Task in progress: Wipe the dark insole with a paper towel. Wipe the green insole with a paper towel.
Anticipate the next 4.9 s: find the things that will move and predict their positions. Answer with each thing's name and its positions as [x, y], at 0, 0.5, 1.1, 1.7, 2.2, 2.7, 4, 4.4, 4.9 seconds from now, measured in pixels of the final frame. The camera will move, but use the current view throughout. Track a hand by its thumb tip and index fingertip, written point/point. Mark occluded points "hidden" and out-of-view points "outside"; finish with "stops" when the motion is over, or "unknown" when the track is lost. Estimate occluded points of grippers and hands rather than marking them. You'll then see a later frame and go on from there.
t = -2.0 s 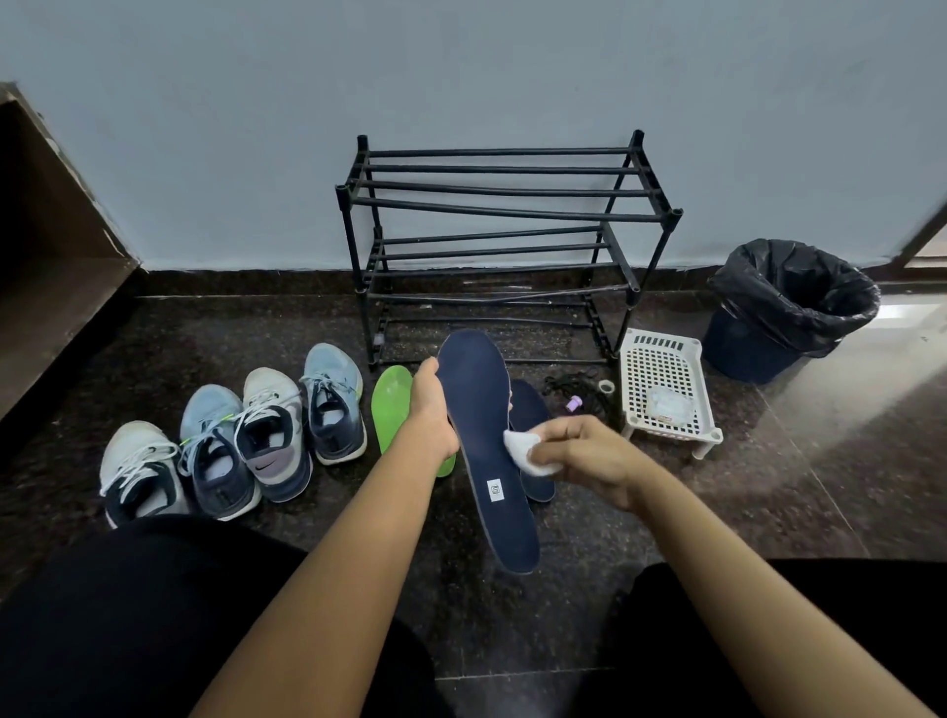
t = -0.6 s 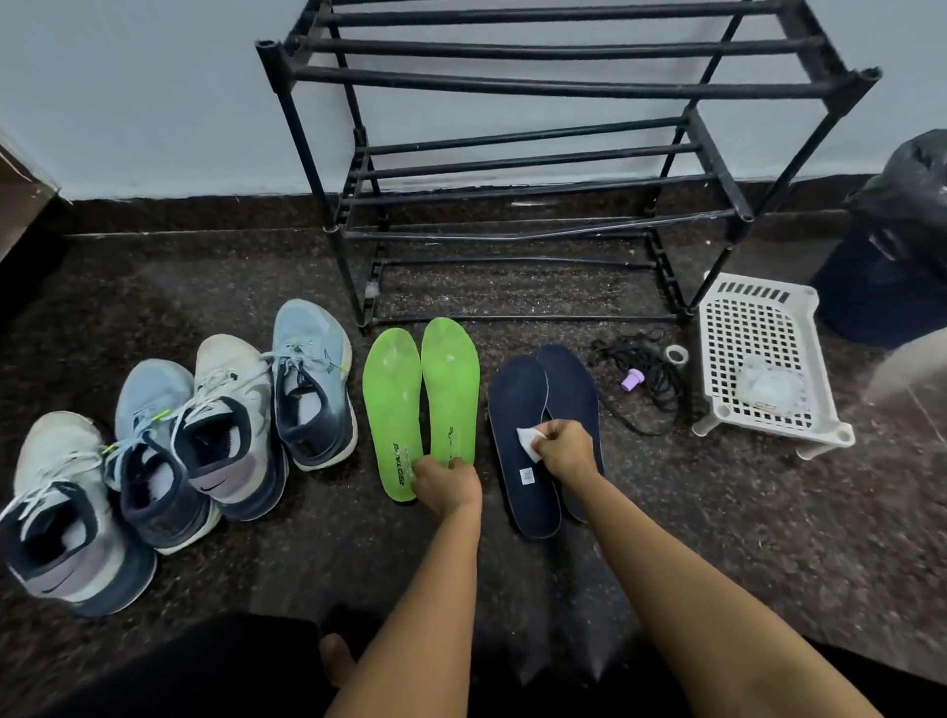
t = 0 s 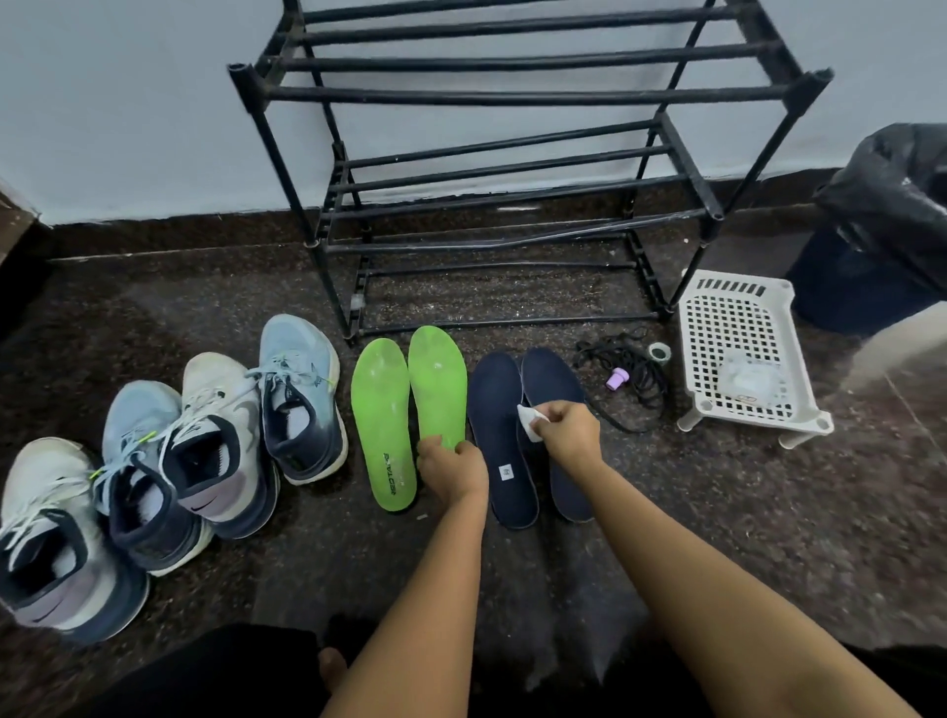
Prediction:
white paper towel: [530, 420] [766, 325] outside hidden hidden hidden hidden hidden hidden
white paper towel: hidden hidden hidden hidden hidden [740, 375] [628, 342] [544, 382] [522, 393]
left hand: [458, 448]/[439, 441] [664, 364]/[666, 362] [898, 288]/[904, 293] [851, 317]/[852, 316] [782, 334]/[783, 336] [735, 384]/[736, 381] [547, 392]/[531, 383] [441, 457]/[408, 457] [431, 467]/[417, 456]
right hand: [537, 422]/[529, 421] [761, 325]/[765, 331] outside outside [819, 289]/[816, 301] [762, 379]/[755, 373] [632, 353]/[638, 336] [548, 383]/[538, 372] [525, 392]/[515, 384]

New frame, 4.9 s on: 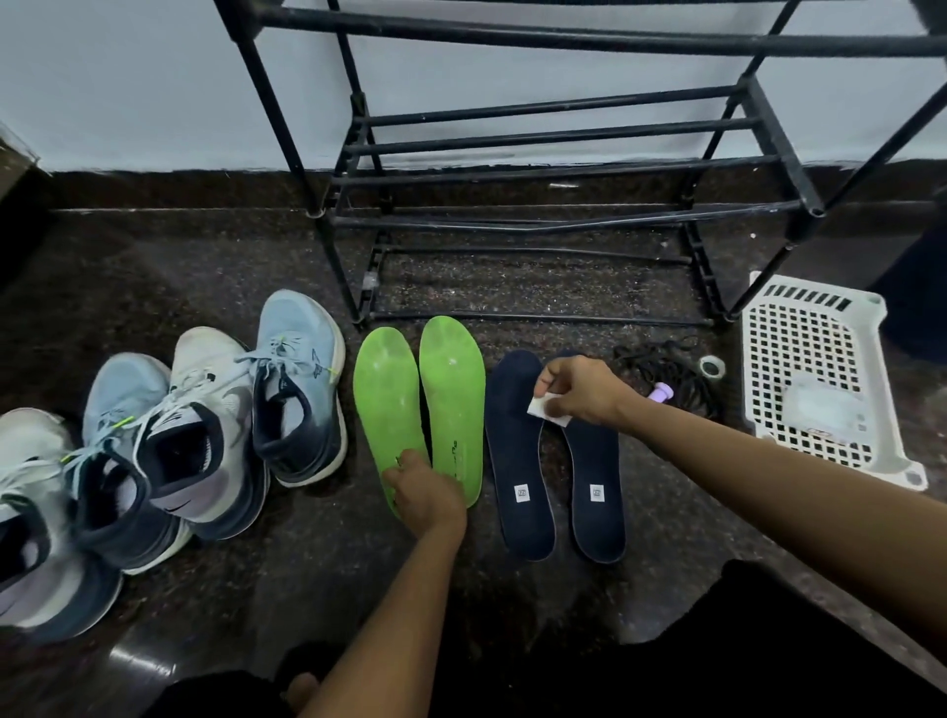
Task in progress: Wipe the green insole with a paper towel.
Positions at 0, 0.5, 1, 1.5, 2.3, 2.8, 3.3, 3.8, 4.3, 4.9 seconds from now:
white paper towel: [547, 409] [548, 407] [567, 342] [474, 225] hidden hidden hidden hidden hidden hidden
green insole: [453, 410] [456, 407] [468, 350] [404, 135] hidden hidden hidden hidden hidden hidden
green insole: [389, 420] [393, 452] stops
left hand: [436, 480]/[422, 466] [438, 439]/[435, 439] [437, 398]/[436, 396] [328, 272]/[303, 268] unknown
right hand: [552, 408]/[540, 397] [556, 409]/[541, 395] [593, 371]/[571, 315] [559, 156]/[398, 188] unknown

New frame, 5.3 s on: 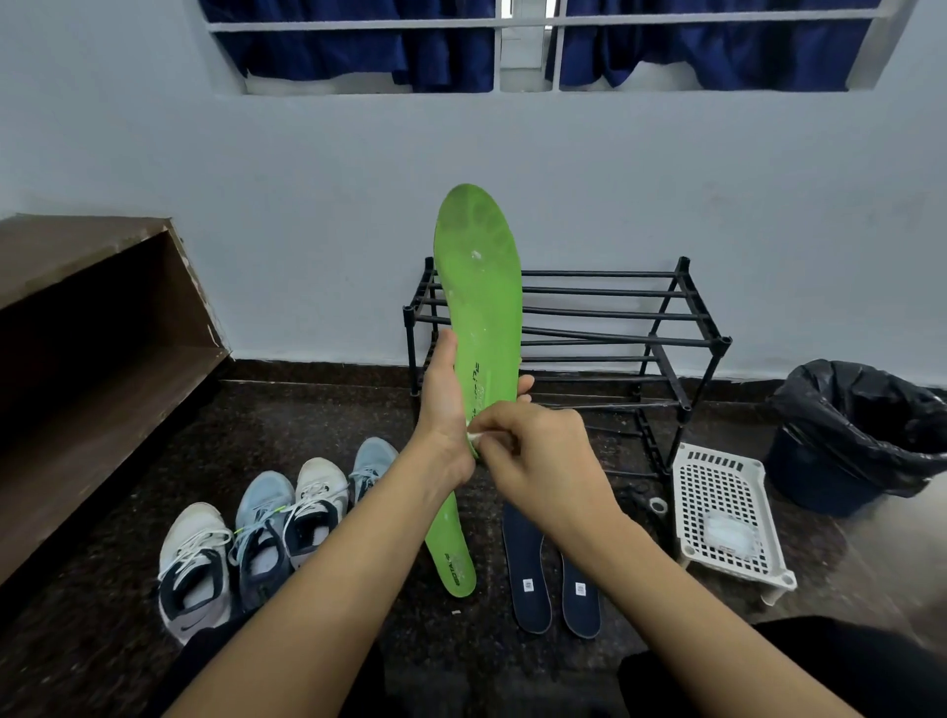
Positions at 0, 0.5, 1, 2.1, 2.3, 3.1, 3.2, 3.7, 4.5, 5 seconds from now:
white paper towel: [475, 440] [491, 443] [506, 445] [494, 443] [483, 436] [490, 431] [485, 436] [485, 427] [504, 444] [508, 459]
green insole: [482, 311] [497, 309] [505, 319] [483, 317] [468, 329] [487, 341] [482, 340] [482, 330] [486, 326] [490, 330]
left hand: [448, 325]/[514, 352] [462, 324]/[526, 349] [475, 334]/[540, 357] [463, 336]/[522, 359] [455, 336]/[516, 355] [461, 345]/[539, 378] [454, 343]/[534, 374] [452, 333]/[532, 365] [454, 327]/[537, 355] [461, 329]/[540, 360]
right hand: [488, 434]/[467, 428] [524, 459]/[507, 457] [528, 457]/[501, 456] [494, 448]/[473, 434] [500, 440]/[470, 439] [504, 431]/[479, 420] [501, 436]/[476, 424] [498, 427]/[474, 417] [511, 445]/[490, 438] [527, 452]/[497, 455]

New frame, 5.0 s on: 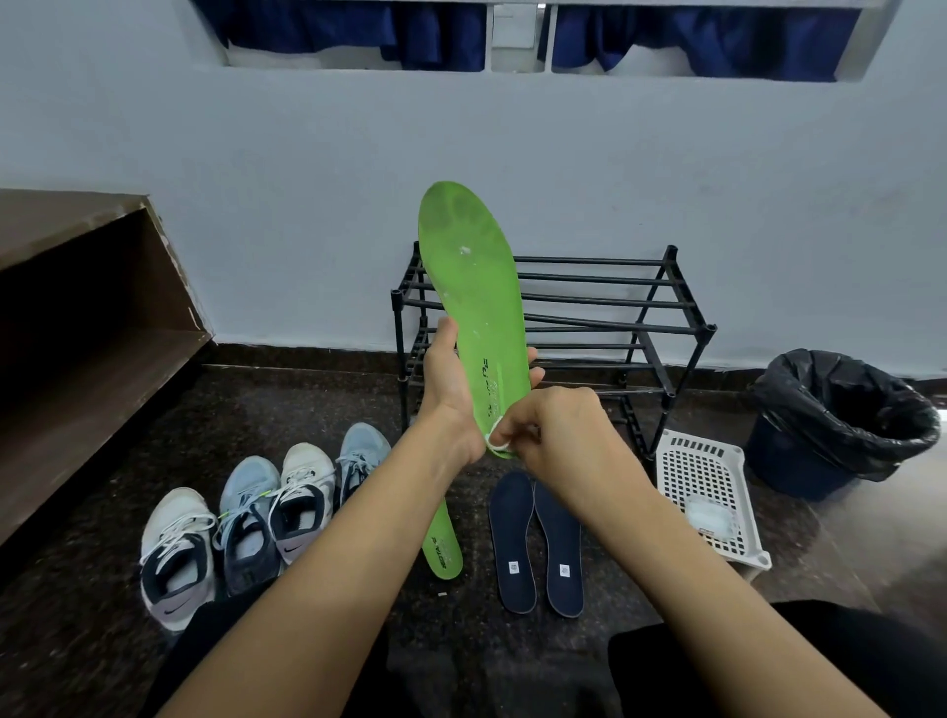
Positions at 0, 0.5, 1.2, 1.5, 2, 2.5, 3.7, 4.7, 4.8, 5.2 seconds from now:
green insole: [479, 311] [478, 305] [461, 307] [467, 318] [464, 307] [466, 311] [475, 322] [478, 319] [477, 320] [491, 326]
left hand: [450, 310]/[529, 342] [449, 310]/[527, 340] [427, 311]/[507, 340] [438, 317]/[511, 346] [434, 311]/[509, 340] [437, 315]/[512, 340] [446, 316]/[519, 346] [451, 316]/[520, 346] [449, 321]/[519, 351] [467, 329]/[535, 359]
right hand: [515, 432]/[485, 435] [497, 429]/[477, 420] [481, 430]/[464, 421] [490, 438]/[465, 433] [484, 431]/[462, 423] [511, 450]/[486, 444] [505, 433]/[476, 432] [513, 444]/[485, 445] [505, 447]/[476, 445] [507, 438]/[477, 431]

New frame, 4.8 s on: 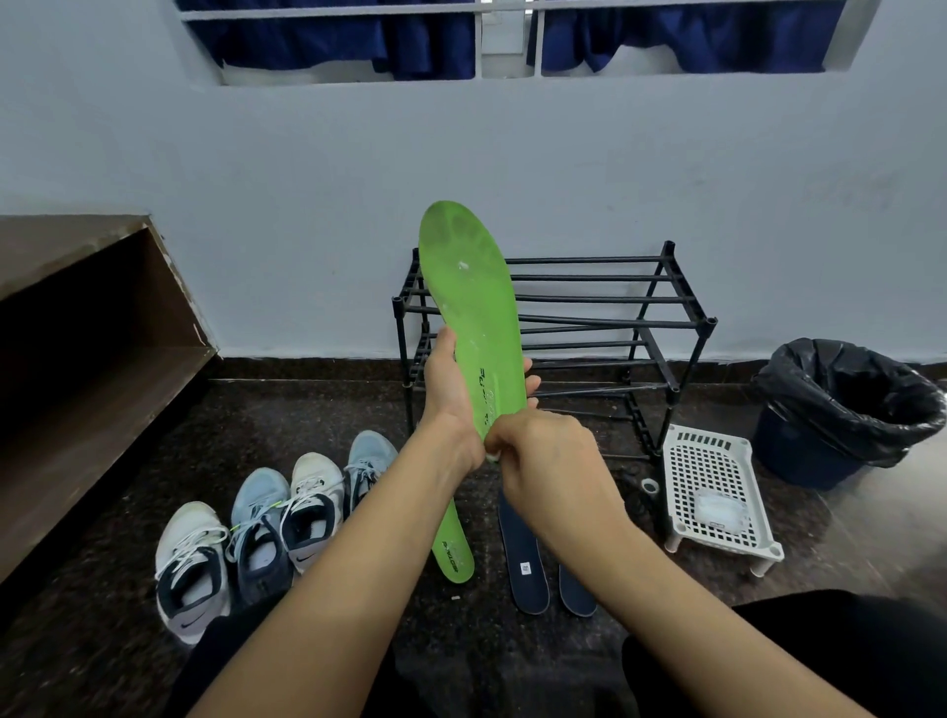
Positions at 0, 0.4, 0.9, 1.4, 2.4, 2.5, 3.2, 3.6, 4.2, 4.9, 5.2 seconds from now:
white paper towel: [491, 453] [498, 440] [493, 437] [501, 435] [504, 444] [506, 445] [501, 445] [492, 430] [508, 436] [502, 434] [495, 440]
green insole: [478, 323] [493, 328] [479, 316] [491, 327] [486, 324] [491, 325] [480, 326] [483, 336] [488, 343] [482, 345] [470, 349]
left hand: [450, 325]/[521, 351] [468, 332]/[537, 359] [451, 318]/[525, 346] [470, 325]/[536, 350] [469, 320]/[535, 349] [466, 324]/[534, 352] [460, 320]/[529, 348] [468, 330]/[532, 356] [466, 336]/[533, 364] [457, 337]/[526, 363] [450, 341]/[519, 372]
right hand: [511, 447]/[483, 446] [513, 438]/[483, 433] [511, 436]/[481, 432] [514, 431]/[483, 430] [513, 440]/[487, 443] [519, 439]/[488, 443] [511, 439]/[484, 441] [511, 428]/[480, 425] [531, 438]/[508, 431] [525, 434]/[502, 425] [520, 434]/[498, 427]

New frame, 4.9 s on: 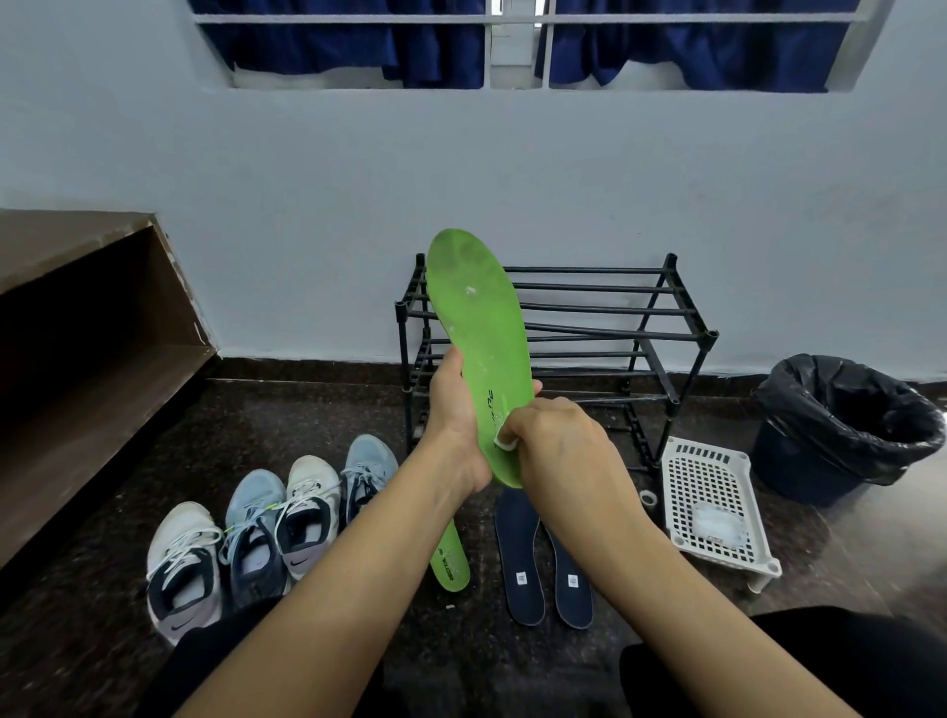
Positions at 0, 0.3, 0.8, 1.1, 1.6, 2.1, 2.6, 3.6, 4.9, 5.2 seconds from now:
white paper towel: [505, 441] [498, 447] [491, 455] [501, 423] [502, 436] [509, 446] [514, 421] [514, 427] [523, 420] [518, 441]
green insole: [487, 351] [474, 355] [473, 354] [484, 352] [481, 346] [497, 358] [499, 349] [499, 357] [515, 374] [509, 371]
left hand: [462, 343]/[530, 371] [455, 347]/[523, 380] [450, 344]/[518, 373] [469, 348]/[522, 378] [458, 340]/[529, 371] [474, 348]/[543, 378] [484, 345]/[543, 376] [491, 356]/[536, 384] [502, 355]/[535, 389] [489, 341]/[554, 376]
right hand: [528, 442]/[505, 432] [523, 441]/[501, 434] [517, 446]/[494, 436] [529, 457]/[509, 437] [525, 440]/[506, 427] [530, 446]/[508, 420] [543, 469]/[524, 443] [539, 460]/[523, 443] [548, 436]/[529, 431] [535, 451]/[520, 442]

